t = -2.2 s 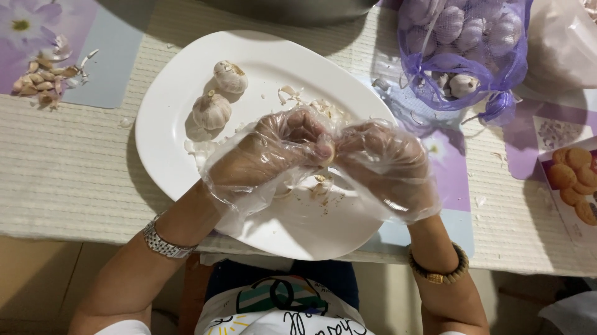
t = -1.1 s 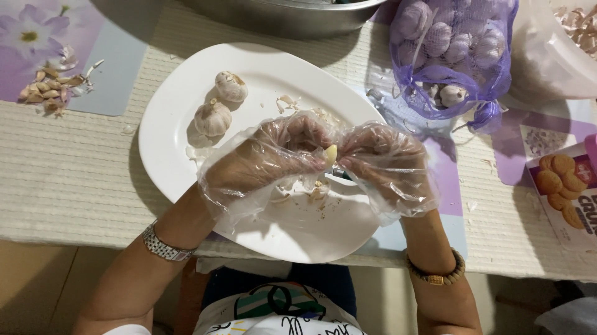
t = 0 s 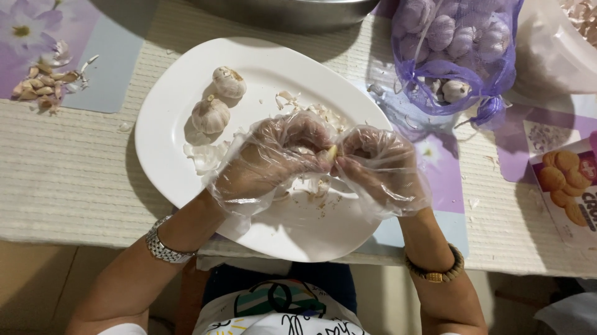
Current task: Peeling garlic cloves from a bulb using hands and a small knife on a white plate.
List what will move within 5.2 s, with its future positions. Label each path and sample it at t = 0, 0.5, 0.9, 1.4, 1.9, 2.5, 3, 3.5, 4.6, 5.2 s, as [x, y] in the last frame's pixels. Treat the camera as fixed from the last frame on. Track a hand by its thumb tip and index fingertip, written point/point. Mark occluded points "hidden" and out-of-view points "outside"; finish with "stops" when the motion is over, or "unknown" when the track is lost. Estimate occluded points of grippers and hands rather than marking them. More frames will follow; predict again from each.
pale yellow garlic clove: [331, 154] [330, 151] [333, 157] [333, 159] [331, 154] [326, 148] [328, 149] [332, 140] [328, 153] [327, 154]
left hand: [329, 162]/[332, 141] [330, 158]/[330, 143] [335, 165]/[342, 146] [335, 166]/[342, 152] [330, 146]/[331, 140] [321, 161]/[323, 140] [329, 161]/[326, 142] [322, 153]/[322, 132] [318, 162]/[329, 136] [327, 165]/[332, 147]
right hand: [331, 169]/[340, 153] [347, 163]/[340, 161] [346, 165]/[349, 148] [343, 166]/[349, 131] [335, 172]/[339, 127] [348, 166]/[345, 148] [333, 151]/[339, 146] [336, 152]/[339, 166] [349, 157]/[344, 156] [345, 159]/[339, 158]

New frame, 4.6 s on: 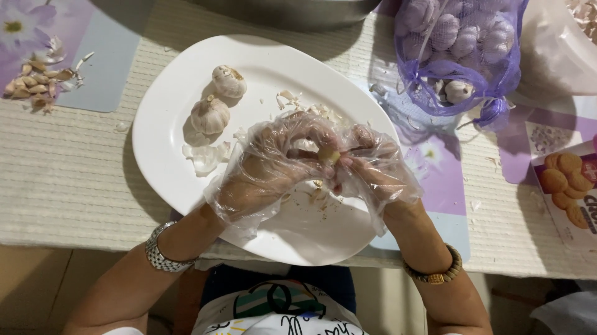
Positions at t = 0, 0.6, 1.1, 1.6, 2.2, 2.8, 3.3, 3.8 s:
left hand: [321, 168]/[333, 141] [331, 171]/[336, 152] [322, 168]/[329, 142] [303, 153]/[331, 131] [330, 152]/[340, 128] [331, 159]/[335, 140] [317, 150]/[332, 139] [334, 158]/[349, 143]
right hand: [352, 161]/[347, 159] [348, 163]/[342, 162] [347, 173]/[350, 145] [409, 185]/[351, 158] [347, 183]/[336, 167] [339, 166]/[339, 159] [332, 170]/[354, 164] [348, 160]/[348, 154]

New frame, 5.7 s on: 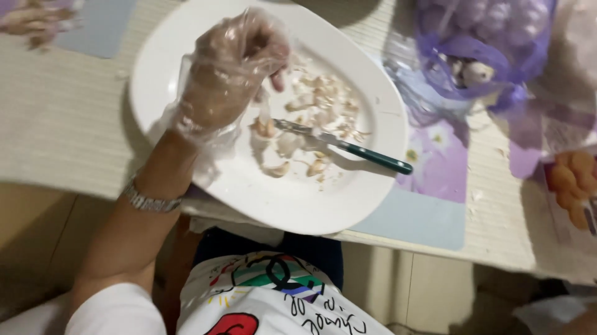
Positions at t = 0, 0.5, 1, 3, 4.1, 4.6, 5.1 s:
small green-handled knife: [341, 144] [341, 144] [330, 125] [358, 93] [346, 99] [375, 67] [385, 65]
small tan garlic clove: [264, 128] [264, 128] [275, 121] [339, 101] [326, 90] hidden hidden
left hand: [267, 55]/[278, 47] [234, 61]/[247, 59] [234, 79]/[241, 81] [328, 121]/[341, 87] [302, 81]/[309, 78] [298, 108]/[309, 68] [297, 92]/[314, 85]

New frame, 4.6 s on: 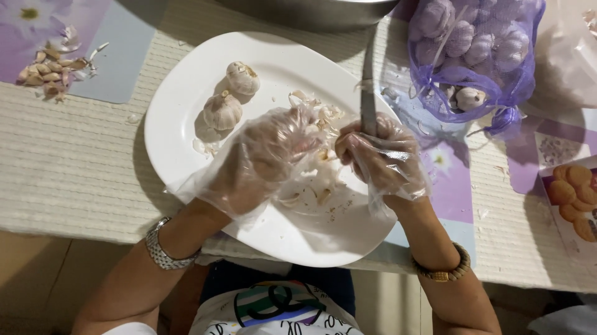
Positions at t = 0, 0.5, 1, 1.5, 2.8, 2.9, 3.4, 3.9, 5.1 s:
small green-handled knife: [368, 119] [378, 118] [382, 129] [391, 152] [351, 151] [349, 145] [364, 153] [354, 146] [357, 155]
small tan garlic clove: hidden hidden hidden hidden [333, 132] [335, 131] [347, 138] [344, 140] [333, 128]
left hand: [297, 155]/[305, 116] [295, 143]/[311, 136] [378, 162]/[388, 145] [349, 151]/[356, 135] [320, 144]/[328, 136] [325, 145]/[329, 138] [340, 144]/[347, 141] [336, 147]/[342, 142] [295, 130]/[323, 126]
right hand: [347, 138]/[344, 147] [379, 129]/[355, 115] [388, 111]/[369, 106] [401, 132]/[374, 106] [359, 170]/[348, 156] [373, 163]/[355, 136] [379, 154]/[365, 143] [377, 163]/[354, 140] [356, 164]/[344, 120]

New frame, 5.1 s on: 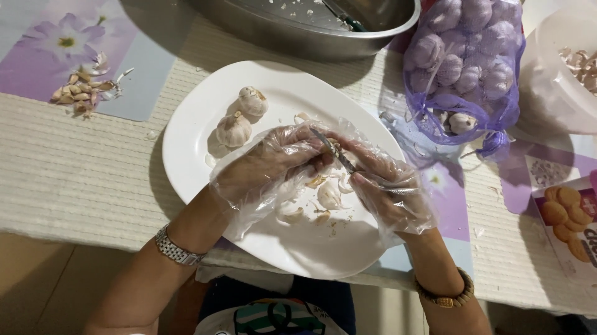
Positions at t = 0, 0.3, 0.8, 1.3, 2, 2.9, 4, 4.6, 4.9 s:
small green-handled knife: [353, 170] [346, 171] [346, 162] [364, 167] [370, 158] [346, 172] [381, 161] [352, 191] [352, 191]
small tan garlic clove: [332, 146] [328, 147] [331, 146] [339, 169] [328, 163] [329, 143] [328, 149] [335, 163] [336, 163]
left hand: [298, 147]/[323, 144] [320, 157]/[336, 145] [329, 144]/[337, 150] [338, 159]/[348, 159] [330, 172]/[342, 155] [324, 141]/[337, 136] [322, 151]/[335, 135] [326, 171]/[340, 153] [331, 173]/[342, 157]
right hand: [352, 178]/[341, 139] [339, 180]/[334, 145] [341, 175]/[330, 153] [376, 166]/[358, 160] [392, 179]/[372, 144] [362, 181]/[353, 157] [366, 168]/[356, 151] [353, 174]/[351, 154] [336, 175]/[342, 164]

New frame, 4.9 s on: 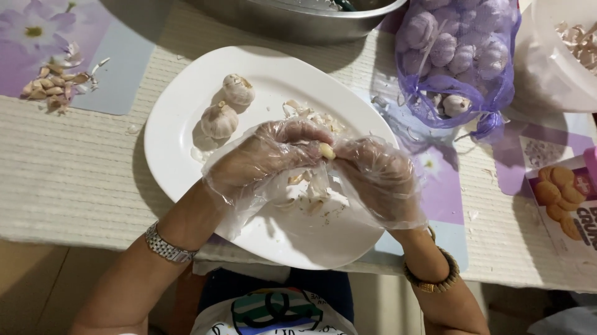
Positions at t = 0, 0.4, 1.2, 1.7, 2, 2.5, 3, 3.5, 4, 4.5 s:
small tan garlic clove: [326, 151] [326, 157] [327, 156] [330, 159] [332, 161] [331, 165] [331, 163] [327, 149] [326, 157] [327, 165]
left hand: [321, 161]/[332, 144] [326, 166]/[335, 150] [310, 168]/[331, 140] [314, 152]/[335, 142] [322, 162]/[344, 148] [326, 168]/[338, 152] [322, 163]/[337, 150] [323, 167]/[339, 132] [332, 169]/[337, 139] [329, 173]/[342, 149]
right hand: [328, 163]/[333, 151] [343, 157]/[343, 171] [335, 171]/[333, 155] [331, 172]/[335, 157] [336, 166]/[336, 159] [341, 165]/[337, 162] [371, 146]/[363, 139] [335, 176]/[333, 158] [353, 189]/[336, 166] [348, 174]/[353, 163]

